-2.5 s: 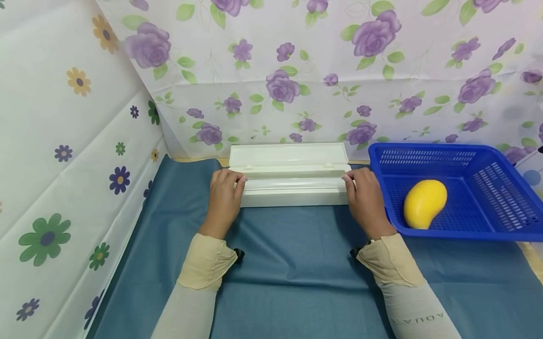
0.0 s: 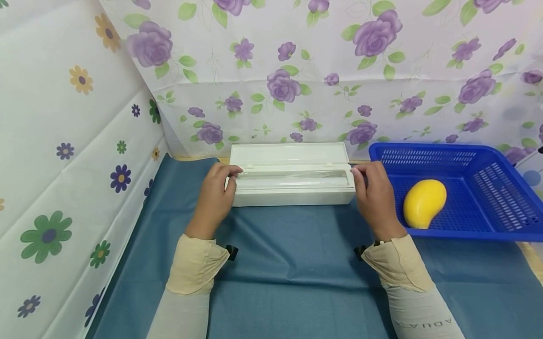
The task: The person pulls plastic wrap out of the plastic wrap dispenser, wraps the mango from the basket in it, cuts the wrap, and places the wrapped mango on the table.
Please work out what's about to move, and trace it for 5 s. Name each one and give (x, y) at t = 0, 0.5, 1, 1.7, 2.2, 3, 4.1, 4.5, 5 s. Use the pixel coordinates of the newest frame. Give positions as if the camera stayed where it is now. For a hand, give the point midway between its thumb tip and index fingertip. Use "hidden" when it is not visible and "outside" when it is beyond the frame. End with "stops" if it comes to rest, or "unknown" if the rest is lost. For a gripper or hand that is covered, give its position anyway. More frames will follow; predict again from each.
left hand: (237, 173) (236, 171) (235, 170) (232, 168) stops
right hand: (349, 171) (351, 170) (354, 169) (356, 168) (358, 167) (365, 165) (373, 163) (377, 163) (382, 163)

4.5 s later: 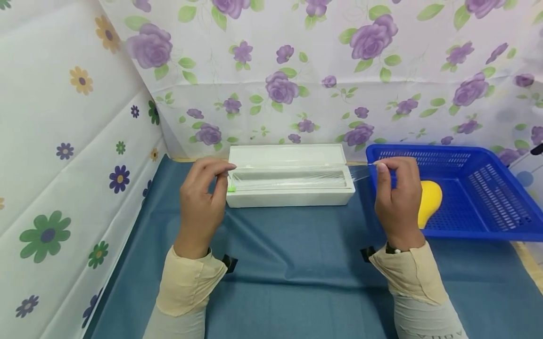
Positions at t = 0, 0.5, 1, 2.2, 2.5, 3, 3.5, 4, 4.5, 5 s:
clear plastic wrap sheet: (299, 173) (301, 173) (302, 175) (297, 216) (296, 225) (294, 232) stops
left hand: (226, 168) (227, 170) (225, 174) (232, 245) (233, 256) (239, 266) (243, 271) stops
right hand: (373, 163) (379, 164) (381, 163) (375, 222) (367, 239) (351, 256) (346, 266) (345, 270) (351, 262) (371, 233)

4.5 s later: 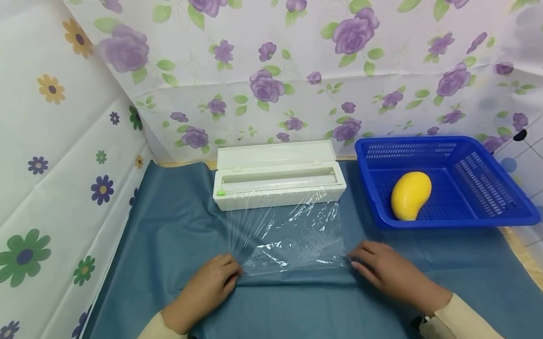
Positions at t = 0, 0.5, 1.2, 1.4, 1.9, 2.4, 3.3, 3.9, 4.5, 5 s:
yellow mango: (410, 195) (410, 195) (406, 195) (405, 197) (405, 196) (409, 195) (408, 189) (406, 186) (403, 183) (400, 181)
right hand: (344, 258) (363, 228) (392, 191) (397, 186) (397, 183) (403, 187) (404, 190) (400, 187) (395, 181) (394, 178)

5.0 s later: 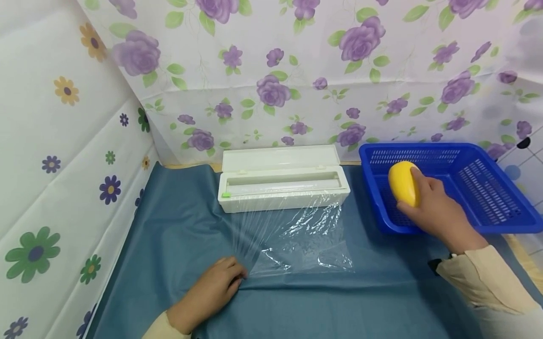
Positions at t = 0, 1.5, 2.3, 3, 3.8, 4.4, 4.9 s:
yellow mango: (406, 186) (357, 194) (326, 207) (301, 219) (285, 224) stops
left hand: (242, 275) (242, 275) (243, 276) (243, 276) (244, 273) (243, 266) (245, 264)
right hand: (398, 183) (353, 197) (327, 211) (305, 221) (291, 224) stops

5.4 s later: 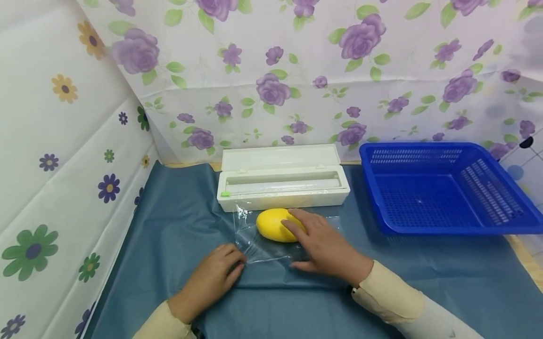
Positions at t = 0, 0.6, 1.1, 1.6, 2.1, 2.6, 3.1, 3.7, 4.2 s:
clear plastic wrap sheet: (284, 242) (283, 234) (282, 228) (281, 225) (279, 222) (279, 221) (280, 219) (281, 217) (283, 216)
left hand: (244, 263) (241, 253) (238, 243) (237, 235) (236, 224) (265, 245) (280, 238) (279, 226) (277, 220)
right hand: (283, 243) (275, 239) (278, 231) (279, 226) (277, 224) (274, 222) (276, 217) (278, 211) (280, 208)

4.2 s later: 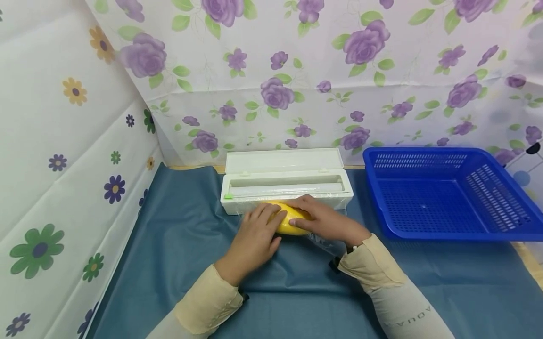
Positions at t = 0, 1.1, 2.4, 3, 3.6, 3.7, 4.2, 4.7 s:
yellow mango: (284, 218) (288, 212) (288, 205) (288, 203) (289, 199) stops
clear plastic wrap sheet: (286, 218) (288, 212) (288, 205) (288, 203) (289, 199) stops
left hand: (280, 223) (286, 212) (282, 201) (279, 197) (278, 196) (277, 199) (273, 198) (271, 194)
right hand: (283, 211) (286, 210) (292, 205) (294, 202) (298, 198) (298, 197) (300, 197) (302, 194)

